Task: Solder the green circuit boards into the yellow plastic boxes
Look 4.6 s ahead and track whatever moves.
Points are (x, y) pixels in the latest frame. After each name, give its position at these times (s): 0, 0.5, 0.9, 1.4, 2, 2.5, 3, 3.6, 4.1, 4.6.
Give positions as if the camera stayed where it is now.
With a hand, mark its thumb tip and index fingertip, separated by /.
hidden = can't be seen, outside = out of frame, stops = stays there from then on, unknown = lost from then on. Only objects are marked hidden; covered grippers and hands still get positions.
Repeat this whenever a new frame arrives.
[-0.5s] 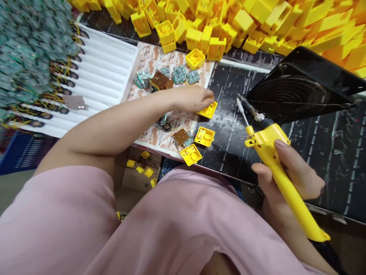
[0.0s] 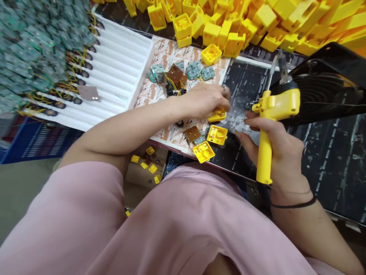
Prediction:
yellow soldering gun: (270, 116) (238, 88) (218, 107) (258, 112) (271, 130) (280, 152) (236, 83) (254, 69) (261, 51) (260, 52)
yellow plastic box: (204, 151) (204, 151) (204, 151) (204, 151) (135, 187) hidden hidden hidden hidden hidden
yellow plastic box: (217, 135) (217, 135) (217, 135) (217, 135) (195, 162) hidden hidden hidden hidden hidden
yellow plastic box: (217, 115) (218, 107) (210, 116) (215, 112) stops
green and brown wired circuit board: (193, 134) (193, 134) (193, 134) (193, 134) (147, 174) hidden hidden hidden hidden hidden
green wired circuit board: (200, 141) (200, 141) (200, 141) (200, 141) (179, 161) hidden hidden hidden hidden hidden
green wired circuit board: hidden (172, 116) (167, 108) (153, 91) stops
left hand: (216, 111)/(223, 116) (164, 118)/(176, 111) (175, 127)/(183, 121) (175, 134)/(187, 119) (174, 169)/(182, 141) (170, 176)/(177, 175) (347, 248)/(332, 225) outside outside outside
right hand: (236, 135)/(244, 122) (217, 119)/(219, 98) (191, 134)/(198, 114) (223, 137)/(229, 123) (237, 145)/(245, 134) (244, 158)/(254, 146) (232, 101)/(220, 94) (246, 87)/(235, 83) (250, 72)/(241, 71) (251, 73)/(241, 72)

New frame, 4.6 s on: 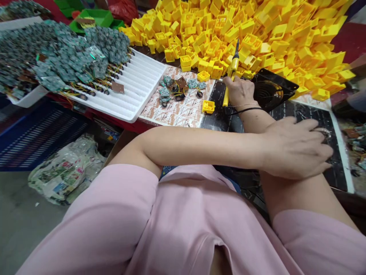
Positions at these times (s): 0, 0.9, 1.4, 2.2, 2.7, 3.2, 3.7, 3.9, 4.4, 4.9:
yellow soldering gun: (231, 73) (216, 113) (232, 121) (237, 120) (247, 126) (237, 120) (229, 120) (237, 115) (239, 114) (212, 114)
yellow plastic box: (208, 107) (215, 115) (220, 120) (224, 122) (231, 129) (225, 128) (224, 126) (227, 121) stops
yellow plastic box: hidden hidden hidden (209, 115) (214, 123) (215, 119) stops
yellow plastic box: hidden hidden hidden hidden (188, 105) (191, 109) (201, 122) stops
green wired circuit board: (193, 84) (193, 84) (193, 84) (193, 84) (193, 84) (193, 84) (193, 84) (193, 84) (192, 72) (178, 122)
left hand: (331, 164)/(321, 165) (237, 73)/(236, 79) (217, 81)/(216, 68) (204, 117)/(212, 115) (204, 125)/(216, 126) (196, 121)/(202, 104) (204, 111)/(202, 103) (192, 84)/(191, 83) (191, 62)/(192, 68) (184, 122)/(183, 116)
right hand: (228, 84)/(223, 85) (204, 110)/(206, 101) (222, 132)/(221, 119) (222, 133)/(225, 120) (229, 139)/(233, 126) (217, 140)/(222, 122) (215, 136)/(219, 121) (220, 132)/(224, 114) (220, 130)/(225, 113) (202, 129)/(200, 116)

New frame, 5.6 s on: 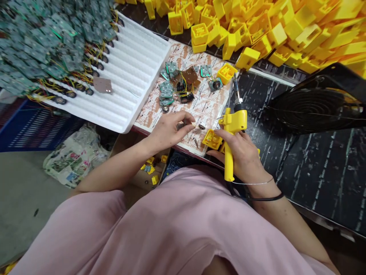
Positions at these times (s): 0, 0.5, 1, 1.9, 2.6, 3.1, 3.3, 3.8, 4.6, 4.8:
yellow soldering gun: (232, 130) hidden hidden (252, 177) (272, 171) (272, 171) (273, 171) (254, 170) (290, 155) (285, 153)
green wired circuit board: (182, 125) hidden hidden hidden hidden hidden hidden hidden (192, 134) (192, 134)
green and brown wired circuit board: (216, 84) (216, 84) (216, 84) (216, 84) (216, 84) (216, 84) (216, 84) (216, 84) (216, 84) (223, 95)
green and brown wired circuit board: (206, 71) (206, 71) (206, 71) (206, 71) (206, 71) (206, 71) (206, 71) (206, 71) (209, 65) (210, 63)
left hand: (193, 126)/(194, 123) (194, 128)/(192, 130) (201, 136)/(199, 139) (202, 138)/(198, 139) (199, 135)/(198, 137) (207, 131)/(203, 134) (207, 130)/(204, 134) (206, 131)/(204, 134) (206, 85)/(214, 81) (218, 70)/(218, 70)

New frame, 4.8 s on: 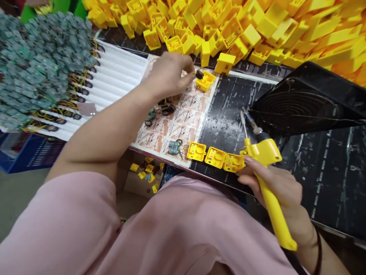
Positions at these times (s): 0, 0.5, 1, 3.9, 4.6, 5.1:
yellow soldering gun: (262, 165) (257, 123) (276, 96) (255, 204) (269, 196) (253, 188)
yellow plastic box: (215, 157) (215, 157) (215, 157) (215, 157) (207, 154) (209, 153)
green and brown wired circuit board: (204, 103) (229, 132) (239, 110) (235, 112) stops
green and brown wired circuit board: (186, 74) (207, 127) (212, 129) hidden hidden hidden
left hand: (194, 80)/(194, 80) (220, 116)/(216, 117) (219, 120)/(226, 110) (199, 150)/(194, 151) (201, 146)/(198, 147) (200, 145)/(197, 146)
right hand: (241, 173)/(243, 158) (220, 142)/(233, 131) (233, 118)/(242, 106) (245, 210)/(251, 211) (259, 200)/(265, 185) (242, 185)/(248, 191)

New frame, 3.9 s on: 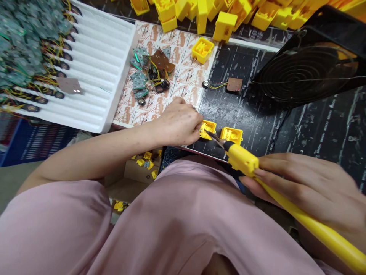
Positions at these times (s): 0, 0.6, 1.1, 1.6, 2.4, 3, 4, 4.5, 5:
yellow soldering gun: (254, 171) (269, 163) (252, 158) (258, 149) (266, 134) (305, 93) (280, 123) (271, 124) (264, 147)
yellow plastic box: (208, 130) (205, 129) (206, 130) (206, 130) (200, 125) (200, 126) (200, 126) (200, 126) hidden
green and brown wired circuit board: (234, 85) (234, 85) (234, 85) (234, 85) (234, 85) (236, 115) (206, 138) hidden hidden
left hand: (196, 128)/(191, 130) (198, 123)/(195, 125) (197, 121)/(194, 125) (197, 121)/(193, 124) (209, 120)/(214, 109) (223, 100)/(219, 106) (231, 126)/(226, 127) (203, 119)/(201, 121) (204, 127)/(200, 128)
right hand: (244, 179)/(251, 178) (258, 168)/(265, 152) (241, 158)/(247, 161) unknown

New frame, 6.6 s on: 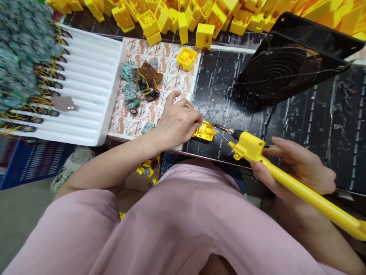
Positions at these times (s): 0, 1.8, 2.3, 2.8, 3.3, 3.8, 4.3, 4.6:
yellow soldering gun: (260, 158) (273, 148) (275, 144) (277, 138) (222, 134) (237, 129) (227, 131) (214, 128)
yellow plastic box: (204, 131) (136, 165) hidden hidden hidden hidden hidden hidden
yellow plastic box: (186, 58) (186, 58) (190, 70) (184, 131) (181, 132) (177, 134) (174, 135) (174, 121)
yellow plastic box: (204, 36) (204, 36) (209, 40) (207, 144) (207, 144) (221, 135) (217, 141) (211, 142)
yellow plastic box: hidden hidden hidden (195, 113) (197, 119) (201, 125) (198, 137) (198, 137)
left hand: (197, 121)/(197, 125) (123, 172)/(136, 156) (209, 46)/(205, 31) (193, 141)/(203, 116) (197, 126)/(203, 108) (216, 136)/(198, 118) (176, 145)/(179, 121) (184, 134)/(174, 109)
right hand: (248, 159)/(271, 138) (261, 144)/(284, 133) unknown

